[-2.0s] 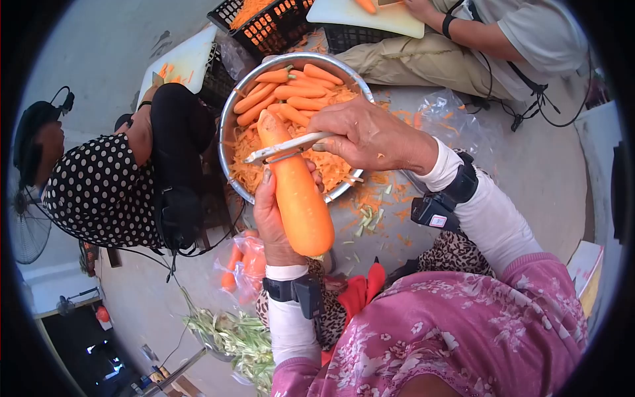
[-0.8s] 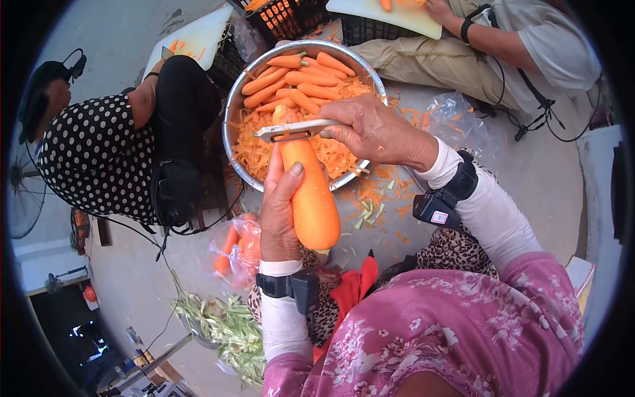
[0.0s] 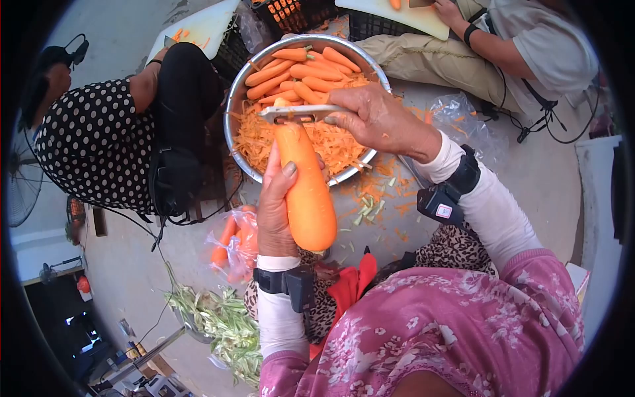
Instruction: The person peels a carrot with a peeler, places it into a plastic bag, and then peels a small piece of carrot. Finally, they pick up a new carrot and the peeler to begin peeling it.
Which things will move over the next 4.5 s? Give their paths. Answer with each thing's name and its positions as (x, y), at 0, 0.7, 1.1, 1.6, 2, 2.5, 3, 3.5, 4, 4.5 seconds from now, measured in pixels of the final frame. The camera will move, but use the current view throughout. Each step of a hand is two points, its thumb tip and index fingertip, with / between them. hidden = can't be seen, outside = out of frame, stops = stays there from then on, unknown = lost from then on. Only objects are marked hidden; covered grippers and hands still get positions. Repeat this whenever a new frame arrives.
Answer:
large carrot: (306, 183) (311, 175) (308, 173) (308, 180) (315, 179) (315, 174) (306, 175) (311, 175) (319, 181) (304, 179)
vegetable peeler: (304, 112) (304, 120) (319, 76) (306, 100) (310, 127) (319, 81) (313, 87) (307, 121) (331, 69) (327, 71)
left hand: (297, 167)/(296, 133) (312, 165)/(296, 126) (308, 168)/(295, 126) (302, 169)/(301, 132) (319, 172)/(305, 132) (316, 165)/(303, 126) (298, 170)/(303, 132) (309, 165)/(302, 127) (314, 179)/(311, 131) (283, 165)/(306, 138)
right hand: (330, 123)/(334, 116) (335, 127)/(338, 120) (342, 87)/(343, 78) (338, 114)/(338, 107) (343, 134)/(336, 126) (345, 96)/(339, 88) (342, 109)/(339, 102) (341, 126)/(336, 119) (352, 83)/(355, 76) (349, 87)/(350, 79)

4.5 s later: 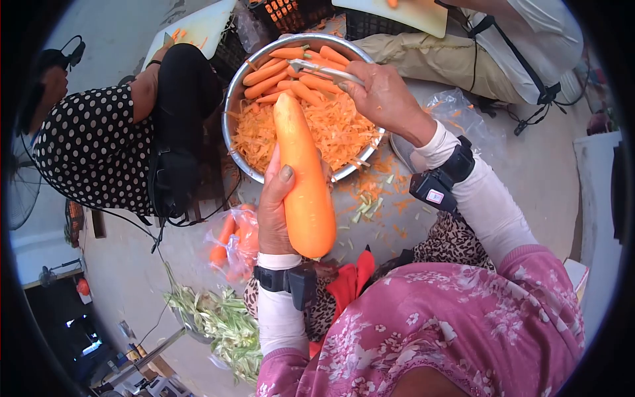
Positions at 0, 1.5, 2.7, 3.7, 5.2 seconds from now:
vegetable peeler: (325, 71) (330, 68) (298, 132) (288, 163) (311, 81)
left hand: (284, 165)/(305, 139) (264, 148)/(308, 140) (263, 148)/(292, 133) (262, 144)/(287, 128) (253, 148)/(290, 139)
right hand: (347, 87)/(347, 79) (354, 84)/(354, 75) (320, 162)/(313, 141) (318, 182)/(320, 166) (341, 95)/(335, 85)

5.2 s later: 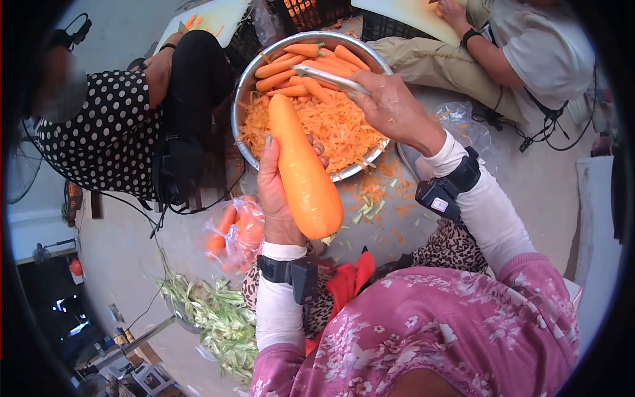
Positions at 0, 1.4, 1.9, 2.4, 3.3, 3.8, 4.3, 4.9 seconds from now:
large carrot: (303, 171) (326, 174) (326, 172) (325, 173) (327, 176) (333, 173) (314, 183) (318, 180)
vegetable peeler: (329, 77) (322, 122) (326, 142) (339, 81) (335, 93) (351, 74) (316, 140) (326, 102)
left hand: (267, 137)/(304, 132) (283, 140)/(321, 132) (285, 140)/(312, 130) (283, 138)/(317, 132) (299, 147)/(322, 134) (308, 146)/(333, 131) (278, 145)/(313, 133) (285, 141)/(315, 132)
right hand: (358, 94)/(353, 84) (354, 129)/(347, 118) (362, 140)/(354, 129) (365, 98)/(361, 88) (369, 110)/(362, 99) (379, 91)/(375, 84) (358, 144)/(346, 130) (355, 118)/(349, 106)

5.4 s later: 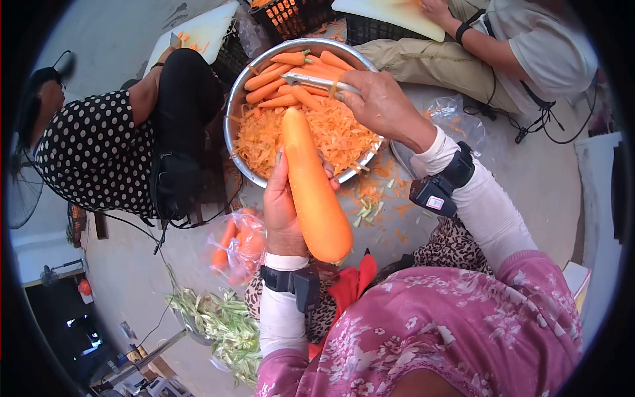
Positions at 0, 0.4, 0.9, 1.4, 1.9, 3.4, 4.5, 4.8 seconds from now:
large carrot: (314, 189) (320, 186) (310, 187) (311, 181) (303, 187) (291, 193) (304, 191) (306, 191)
vegetable peeler: (320, 83) (292, 112) (301, 116) (315, 92) (299, 150) (314, 94) (314, 89) (303, 101)
left hand: (276, 154)/(308, 144) (290, 151)/(295, 132) (268, 157)/(294, 148) (270, 151)/(302, 143) (257, 158)/(284, 145) (249, 155)/(290, 144) (265, 155)/(303, 142) (268, 153)/(306, 144)
right hand: (344, 92)/(343, 86) (306, 148)/(311, 127) (326, 128)/(330, 120) (342, 99)/(345, 93) (327, 158)/(328, 154) (338, 109)/(337, 100) (340, 105)/(338, 97) (335, 116)/(332, 108)

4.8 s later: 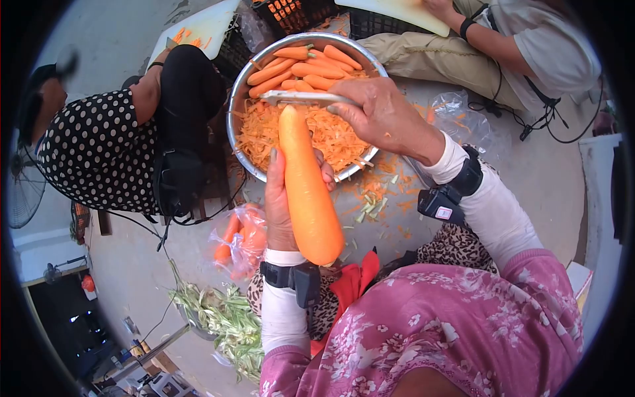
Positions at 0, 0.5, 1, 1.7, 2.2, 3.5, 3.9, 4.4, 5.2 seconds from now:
large carrot: (309, 189) (306, 193) (298, 191) (299, 185) (317, 171) (328, 144) (325, 146) (312, 150) (312, 147)
vegetable peeler: (306, 97) (304, 111) (305, 91) (318, 82) (301, 104) (320, 67) (315, 71) (301, 76) (300, 71)
left hand: (270, 150)/(308, 141) (267, 153)/(308, 139) (262, 146)/(298, 131) (260, 140)/(302, 140) (273, 138)/(298, 130) (289, 108)/(310, 95) (285, 113)/(305, 101) (270, 118)/(291, 105) (268, 113)/(293, 102)
right hand: (339, 112)/(335, 104) (336, 126)/(330, 112) (329, 107)/(325, 101) (348, 93)/(349, 87) (308, 129)/(309, 123) (328, 92)/(330, 85) (323, 97)/(324, 88) (310, 104)/(312, 95) (310, 98)/(311, 89)

